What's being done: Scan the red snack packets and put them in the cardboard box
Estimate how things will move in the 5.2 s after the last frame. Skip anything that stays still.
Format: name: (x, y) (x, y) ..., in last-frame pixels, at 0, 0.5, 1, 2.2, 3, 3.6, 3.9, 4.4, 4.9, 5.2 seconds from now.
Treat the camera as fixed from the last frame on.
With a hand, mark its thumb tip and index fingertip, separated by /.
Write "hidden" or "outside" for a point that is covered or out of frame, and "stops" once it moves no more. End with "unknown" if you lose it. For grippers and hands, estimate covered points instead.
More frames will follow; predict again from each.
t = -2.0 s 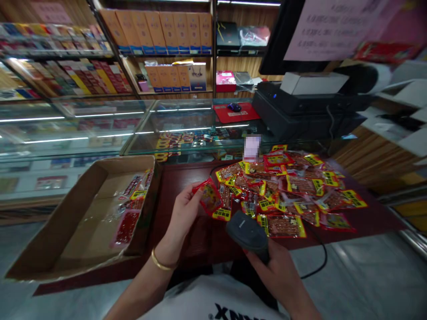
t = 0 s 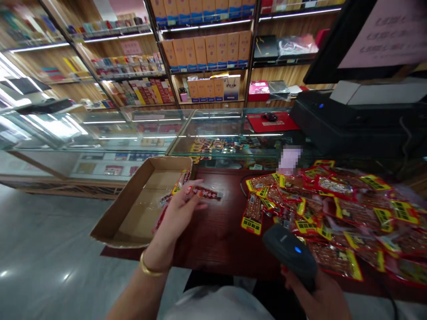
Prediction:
handheld barcode scanner: hidden (291, 250) (307, 256) (298, 248) (288, 252) (276, 257) (283, 255) (278, 249) (285, 263) (275, 258)
slim clear snack stick packet: (204, 193) (233, 207) (262, 213) hidden hidden hidden hidden hidden hidden hidden
slim clear snack stick packet: (170, 197) (170, 197) (170, 197) hidden (163, 170) (238, 179) (239, 183) (244, 197) (244, 203) (243, 202)
left hand: (202, 191)/(202, 184) (232, 207)/(230, 202) (254, 211)/(254, 207) (177, 192)/(180, 187) (169, 178)/(167, 176) (238, 183)/(241, 180) (234, 183)/(245, 185) (241, 190)/(250, 199) (244, 194)/(250, 205) (244, 195)/(250, 205)

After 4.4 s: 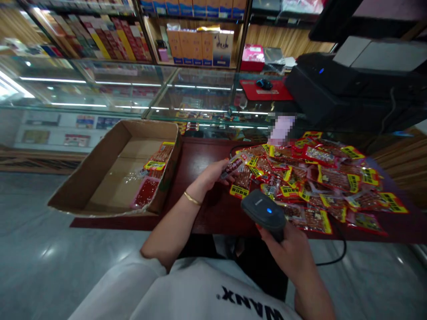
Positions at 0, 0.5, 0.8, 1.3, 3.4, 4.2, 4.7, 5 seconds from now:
handheld barcode scanner: (264, 212) (271, 222) (262, 218) (262, 215) (283, 219) (273, 234) (265, 238) (271, 237)
small red snack packet: (146, 192) (146, 192) (146, 192) (146, 192) (141, 165) (221, 192) (215, 192) (223, 191)
left hand: (230, 160)/(239, 169) (233, 165)/(238, 175) (233, 165)/(238, 175) (231, 164)/(237, 172) (146, 161)/(136, 145) (218, 170)/(232, 181) (215, 177)/(229, 176) (226, 184)/(237, 180)
right hand: (263, 227)/(262, 218) (268, 238)/(267, 233) (265, 232)/(260, 222) (263, 229)/(257, 218) (278, 233)/(276, 241) (268, 251)/(268, 254) (264, 254)/(264, 261) (268, 250)/(270, 268)

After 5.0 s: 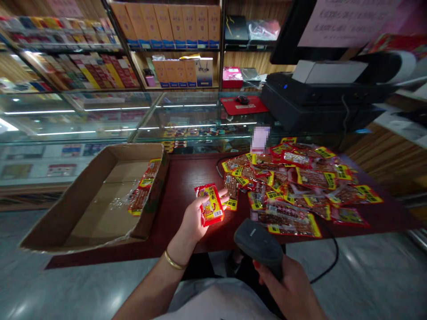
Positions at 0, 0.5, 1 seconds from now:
handheld barcode scanner: (259, 245) (291, 254) (292, 254)
small red snack packet: (210, 204) (227, 194) (226, 195)
left hand: (212, 197)/(223, 191) (232, 186)/(236, 183) (230, 187)/(236, 185)
right hand: (256, 260)/(261, 279) (287, 272)/(288, 288) (288, 267)/(288, 284)

